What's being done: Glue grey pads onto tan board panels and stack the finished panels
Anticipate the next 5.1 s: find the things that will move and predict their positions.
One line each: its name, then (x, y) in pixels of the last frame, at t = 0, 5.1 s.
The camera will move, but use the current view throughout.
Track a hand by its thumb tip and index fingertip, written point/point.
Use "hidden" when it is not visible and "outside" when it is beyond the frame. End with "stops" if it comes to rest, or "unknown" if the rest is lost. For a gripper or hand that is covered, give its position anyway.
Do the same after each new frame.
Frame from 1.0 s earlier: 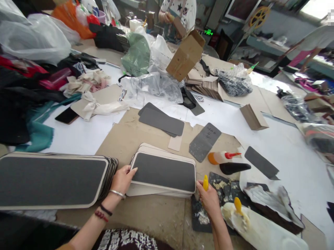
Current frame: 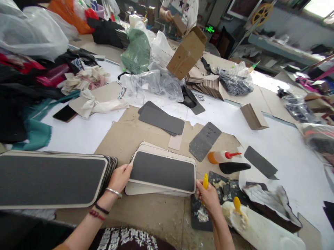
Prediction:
yellow-handled glue brush: (206, 182) (246, 218)
right hand: (197, 180)/(196, 184) (243, 233)/(240, 224)

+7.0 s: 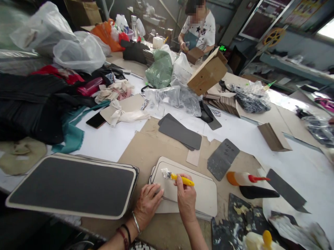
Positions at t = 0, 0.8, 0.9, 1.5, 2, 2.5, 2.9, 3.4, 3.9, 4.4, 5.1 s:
yellow-handled glue brush: (177, 178) (233, 206) (230, 207) (194, 204) (187, 207) (204, 213) (232, 217) (169, 188) (194, 180) (198, 196) (180, 198)
left hand: (160, 196)/(164, 192) (161, 198)/(165, 193) (160, 198)/(165, 193) (154, 199)/(160, 196) (151, 200)/(157, 196) stops
right hand: (180, 177)/(179, 177) (233, 203)/(230, 203) (231, 205)/(228, 204) (196, 207)/(194, 203) (189, 209)/(187, 203) (205, 213)/(203, 210) (229, 219)/(227, 214) (169, 193)/(165, 188) (195, 180)/(193, 179) (198, 197)/(196, 194) (183, 202)/(179, 198)

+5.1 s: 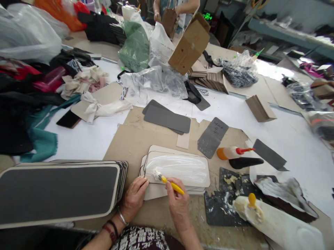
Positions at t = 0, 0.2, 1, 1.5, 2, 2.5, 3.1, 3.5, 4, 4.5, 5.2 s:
yellow-handled glue brush: (169, 183) (204, 184) (200, 134) (189, 125) (209, 125) (245, 216) (217, 184) (215, 183) (213, 181) (215, 181) (217, 183)
grey rounded pad: (168, 117) (168, 117) (168, 117) (169, 119) (171, 119) (186, 195) (181, 173) (180, 171) (177, 171) (177, 170) (177, 176)
tan board panel: (177, 169) (177, 169) (177, 169) (177, 169) (177, 169) (177, 169) (177, 169) (177, 169) (177, 169) (178, 171) (177, 177)
right hand: (171, 185)/(168, 182) (203, 182)/(201, 180) (196, 132)/(196, 137) (186, 126)/(188, 129) (200, 124)/(201, 122) (227, 209)/(227, 203) (212, 183)/(212, 187) (208, 181)/(210, 186) (208, 180)/(209, 185) (209, 181)/(210, 184) (207, 182)/(208, 185)

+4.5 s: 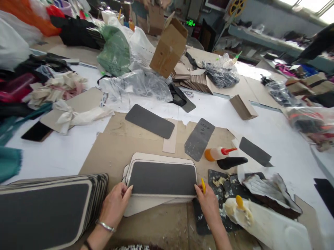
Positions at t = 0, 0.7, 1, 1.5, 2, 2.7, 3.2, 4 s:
yellow-handled glue brush: (204, 185) (205, 188) (203, 188) (201, 186) (200, 187) (199, 186) stops
grey rounded pad: (162, 178) (161, 185) (159, 183) (160, 184) (160, 183) stops
tan board panel: (162, 179) (157, 189) (157, 187) (157, 187) (157, 186) (159, 184) stops
left hand: (132, 187)/(126, 194) (124, 184)/(126, 185) (126, 183)/(126, 188) (125, 182)/(125, 189) (124, 182)/(124, 191) (127, 178)/(126, 182) (124, 178)/(124, 185) (123, 178)/(125, 185)
right hand: (198, 186)/(199, 189) (195, 188)/(197, 191) (193, 188)/(196, 193) stops

